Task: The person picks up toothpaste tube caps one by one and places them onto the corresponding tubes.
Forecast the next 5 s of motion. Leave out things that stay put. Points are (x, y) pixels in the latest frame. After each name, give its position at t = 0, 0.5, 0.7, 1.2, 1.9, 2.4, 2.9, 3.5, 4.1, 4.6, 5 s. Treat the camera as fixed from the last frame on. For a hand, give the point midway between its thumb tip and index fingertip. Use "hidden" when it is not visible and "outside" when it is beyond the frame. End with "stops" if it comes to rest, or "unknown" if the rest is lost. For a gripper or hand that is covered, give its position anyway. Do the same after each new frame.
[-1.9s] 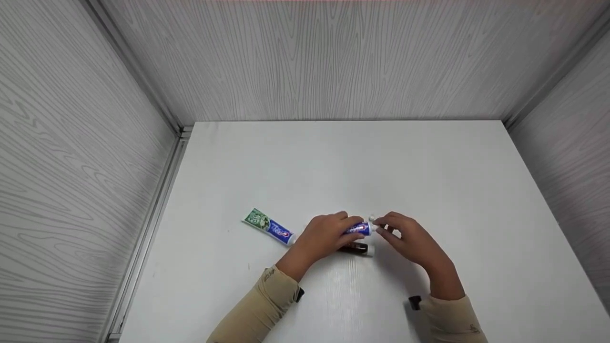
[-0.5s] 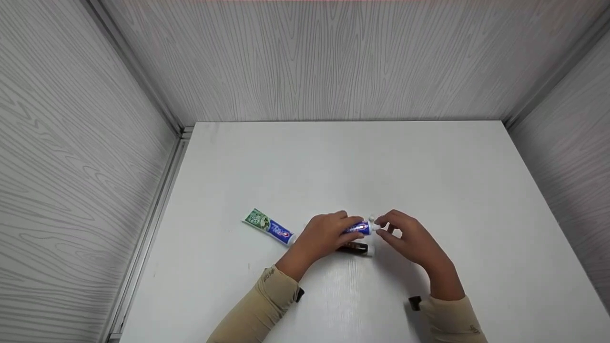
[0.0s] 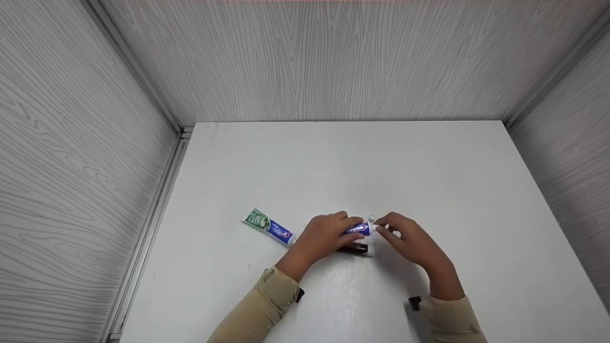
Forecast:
green and blue toothpaste tube: (356, 229) (358, 229) (358, 230) (359, 232) (357, 230) (358, 231) (358, 233) (355, 231) (348, 223) (347, 222) (332, 218)
small white toothpaste cap: (375, 228) (375, 228) (376, 228) (375, 229) (375, 229) (375, 229) (376, 231) (372, 230) (364, 225) stops
left hand: (358, 225) (358, 225) (358, 225) (358, 226) (358, 226) (358, 227) (358, 228) (355, 227) (347, 219) (343, 217) (329, 218)
right hand: (370, 225) (371, 222) (373, 221) (373, 228) (370, 225) (370, 225) (369, 228) (369, 227) (376, 220) (378, 219) (380, 217)

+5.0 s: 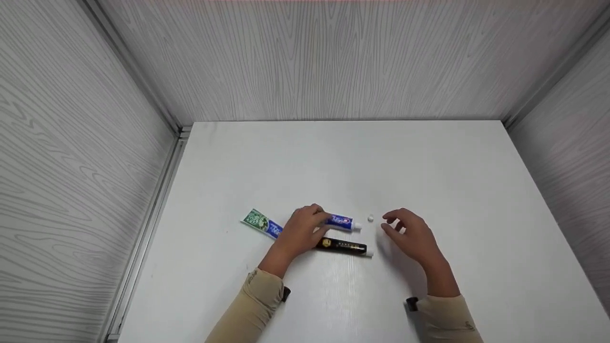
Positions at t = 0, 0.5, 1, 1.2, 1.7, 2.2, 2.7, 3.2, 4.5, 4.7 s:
green and blue toothpaste tube: (267, 226) (267, 226) (276, 233) (277, 234) (281, 230) (290, 222) (306, 217) (325, 222) (350, 232) (351, 232)
small white toothpaste cap: (371, 218) (371, 218) (371, 218) (371, 218) (372, 219) (372, 217) (377, 216) (377, 217) (368, 231) (368, 231)
left hand: (327, 218) (293, 215) (276, 223) (276, 228) (283, 226) (291, 219) (306, 214) (322, 218) (345, 230) (346, 230)
right hand: (379, 217) (379, 215) (374, 216) (371, 214) (368, 216) (367, 215) (372, 212) (370, 214) (363, 228) (364, 228)

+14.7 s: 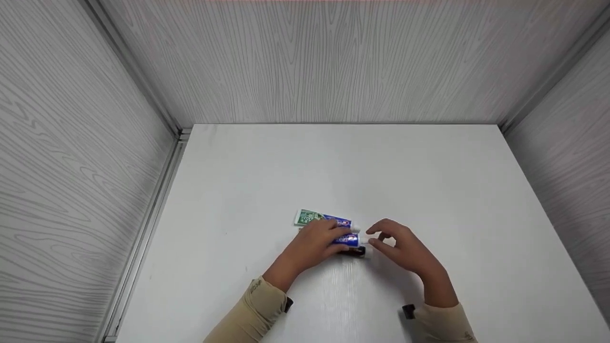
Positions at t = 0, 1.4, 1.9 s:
green and blue toothpaste tube: (346, 240) (299, 232) (298, 229)
small white toothpaste cap: (365, 240) (319, 231) (317, 229)
left hand: (346, 235) (299, 227) (299, 224)

